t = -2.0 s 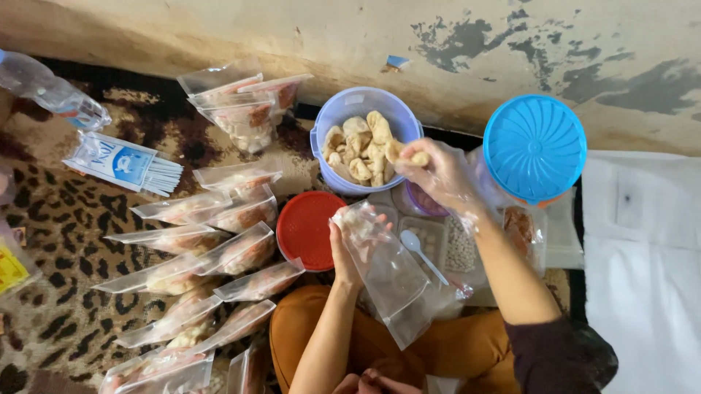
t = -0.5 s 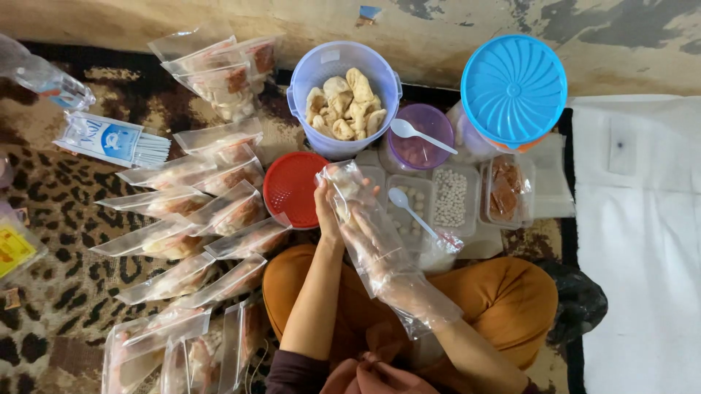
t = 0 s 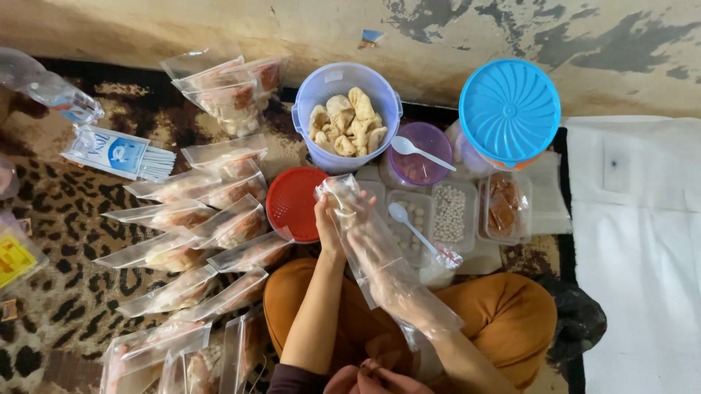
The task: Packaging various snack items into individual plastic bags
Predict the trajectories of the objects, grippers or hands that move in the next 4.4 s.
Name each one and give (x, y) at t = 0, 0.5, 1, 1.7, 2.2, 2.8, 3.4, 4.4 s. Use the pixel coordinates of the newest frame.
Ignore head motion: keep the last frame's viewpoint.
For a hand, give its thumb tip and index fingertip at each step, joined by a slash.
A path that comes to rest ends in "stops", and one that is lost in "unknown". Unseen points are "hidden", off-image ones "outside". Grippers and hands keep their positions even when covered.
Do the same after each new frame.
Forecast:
curved pale fried snack piece: (345, 211) (367, 224) (362, 221) (366, 222) (368, 227) (374, 228) (376, 230) hidden
plump pale fried snack piece: hidden hidden hidden (422, 203) (404, 290) (413, 303) (369, 241) hidden
left hand: (323, 192)/(344, 182) (326, 190)/(344, 181) (328, 190)/(349, 180) (332, 190)/(354, 182) (343, 196)/(363, 189) (340, 194)/(358, 191) (340, 194)/(357, 184) (342, 193)/(370, 184)
right hand: (365, 259)/(345, 233) (406, 184)/(398, 176) (343, 116)/(348, 119) (419, 211)/(421, 198) (415, 303)/(402, 295) (431, 316)/(412, 315) (367, 272)/(361, 250) (357, 237)/(364, 215)

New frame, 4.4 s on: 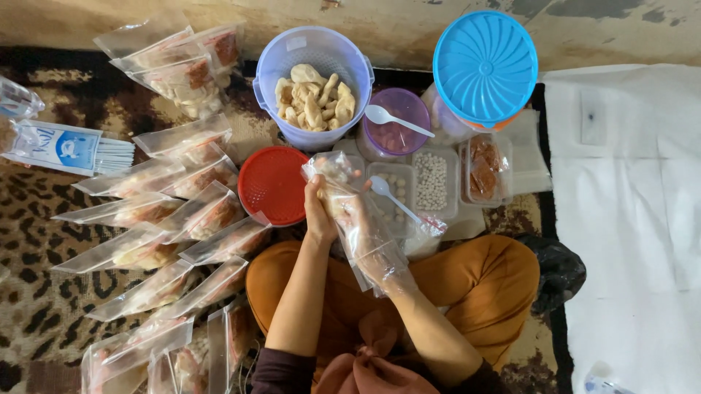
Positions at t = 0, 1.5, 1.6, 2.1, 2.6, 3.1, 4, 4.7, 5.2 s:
clear plastic zip bag: (355, 223) (352, 223) (351, 224) (354, 225) (352, 225) (353, 226) (347, 226) (383, 282) (386, 282)
round blue ribbed lid: (485, 68) (485, 69) (472, 69) (315, 80) (311, 78) (311, 81) stops
plump pale fried snack piece: hidden (337, 201) (336, 201) (338, 201) (337, 199) (337, 200) (332, 204) (360, 246) (374, 259)
left hand: (316, 173)/(345, 160) (306, 172)/(323, 161) (307, 171)/(325, 160) (305, 169)/(338, 175) (309, 171)/(338, 166) (309, 170)/(338, 162) (302, 183)/(321, 170) (340, 243)/(365, 222) (368, 276)/(394, 263)
right hand: (334, 217)/(339, 194) (445, 111)/(447, 102) (434, 107)/(436, 102) (320, 135)/(324, 137) (303, 145)/(297, 87) (315, 147)/(293, 84) (338, 174)/(332, 150) (385, 314)/(397, 311) (391, 379)/(390, 359)

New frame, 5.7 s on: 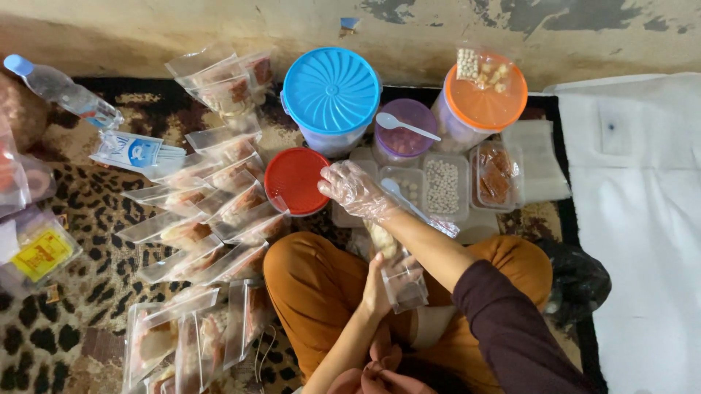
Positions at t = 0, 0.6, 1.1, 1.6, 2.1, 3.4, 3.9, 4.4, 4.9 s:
clear plastic zip bag: (396, 266) (394, 258) (393, 257) (391, 253) (377, 228) (387, 247) (385, 231) (388, 243) (385, 231)
round red lid: (299, 181) (319, 96) (337, 94) stops
white plastic spoon: (404, 126) (404, 126) (404, 126) (398, 122) (344, 170) hidden hidden hidden hidden
plump pale fried snack piece: (383, 240) (378, 231) (377, 231) (376, 228) (359, 209) hidden (364, 208) stops
left hand: (378, 253)/(401, 246) (380, 250)/(403, 242) (379, 250)/(398, 238) (374, 247)/(397, 238) (360, 216)/(361, 218) (368, 214)/(356, 214) stops
right hand: (326, 191)/(324, 187) (351, 119)/(340, 107) (355, 123)/(347, 109) (406, 132)/(403, 122) (362, 172)/(353, 167) (314, 194)/(318, 200) (323, 150)/(328, 158) (316, 177)/(319, 182) (318, 159)/(319, 158)

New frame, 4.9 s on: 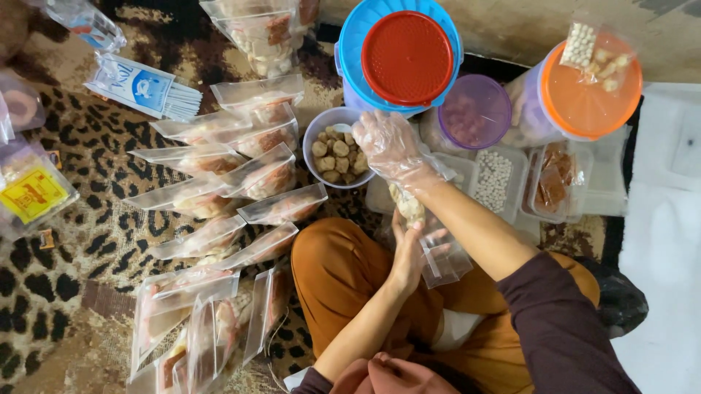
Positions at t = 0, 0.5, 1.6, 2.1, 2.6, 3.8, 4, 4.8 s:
clear plastic zip bag: (430, 236) (430, 238) (427, 237) (428, 235) (423, 229) (419, 234) (415, 251) (424, 241)
white plastic spoon: hidden hidden hidden (351, 167) (364, 165) (363, 175) hidden hidden
left hand: (419, 220)/(398, 209) (417, 218)/(397, 209) (415, 218)/(395, 209) (416, 218)/(396, 210) (410, 217)/(392, 208) (394, 214)/(419, 213) (396, 216)/(421, 212) (404, 216)/(394, 207)
right hand: (363, 136)/(363, 135) (362, 142)/(365, 146) (363, 152)/(370, 159) (362, 159)/(369, 162) (382, 157)/(385, 159) (377, 157)/(386, 159) (342, 163)/(344, 162) (343, 128)/(352, 140)

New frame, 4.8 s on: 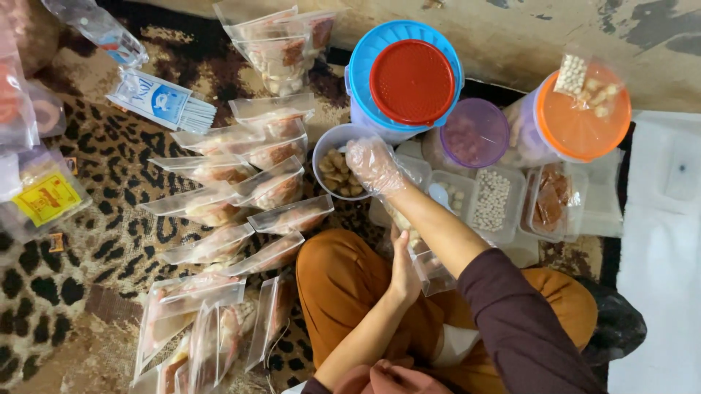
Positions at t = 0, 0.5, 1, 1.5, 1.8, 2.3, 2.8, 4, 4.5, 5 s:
clear plastic zip bag: (424, 255) (421, 243) (424, 255) (422, 245) (418, 243) (403, 241) (405, 241) (395, 238) (401, 244) (402, 242)
white plastic spoon: hidden hidden hidden (335, 176) (338, 156) (346, 169) (353, 181) (421, 268) (420, 179) hidden
plump pale fried snack piece: (403, 218) (404, 217) (404, 217) (403, 217) (401, 216) (387, 217) stops
left hand: (405, 229)/(395, 222) (406, 228)/(398, 222) (404, 225)/(393, 217) (404, 227)/(397, 220) (401, 230)/(406, 222) (374, 230)/(409, 225) stops
right hand: (348, 145)/(357, 156) (363, 148)/(366, 153) (361, 165)/(364, 170) (356, 165)/(359, 170) (348, 154)/(356, 159) (359, 166)/(368, 167) (366, 168)/(365, 173) (449, 267)/(442, 262) (439, 185)/(447, 189) (354, 169)/(356, 176)

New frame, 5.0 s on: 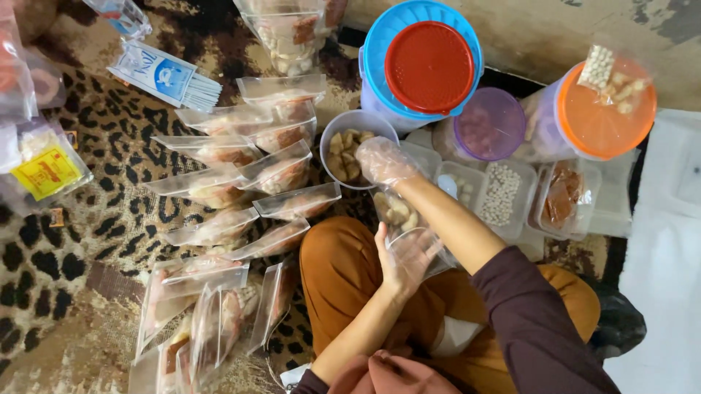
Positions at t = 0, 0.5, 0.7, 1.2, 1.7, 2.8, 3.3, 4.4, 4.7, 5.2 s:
clear plastic zip bag: (410, 235) (412, 236) (411, 234) (412, 233) (415, 235) (417, 237) (416, 238) (413, 241) (418, 243) (442, 267)
round red lid: (429, 68) (429, 68) (429, 68) (430, 66) (403, 119) (353, 148) stops
white plastic spoon: hidden hidden hidden (415, 95) (406, 176) (345, 148) (350, 159) (344, 136) (367, 152) (373, 162)
plump pale fried snack piece: (392, 208) (393, 209) (394, 207) (396, 208) (399, 211) (399, 211) (398, 211) (405, 216) (407, 217) (423, 232)
left hand: (380, 223)/(415, 220) (383, 224)/(420, 216) (382, 222)/(421, 214) (387, 225)/(430, 221) (386, 226)/(422, 219) (389, 228)/(424, 219) (389, 227)/(426, 219) (388, 230)/(424, 233) (394, 228)/(425, 222) (421, 248)/(444, 244)
right hand: (362, 157)/(363, 164) (357, 139)/(364, 141) (367, 152)/(370, 155) (421, 132)/(431, 89) (429, 151)/(437, 153) (358, 132)/(343, 120) (371, 144)/(347, 123) (368, 157)/(352, 136) (416, 186)/(410, 175) (441, 326)/(448, 306)

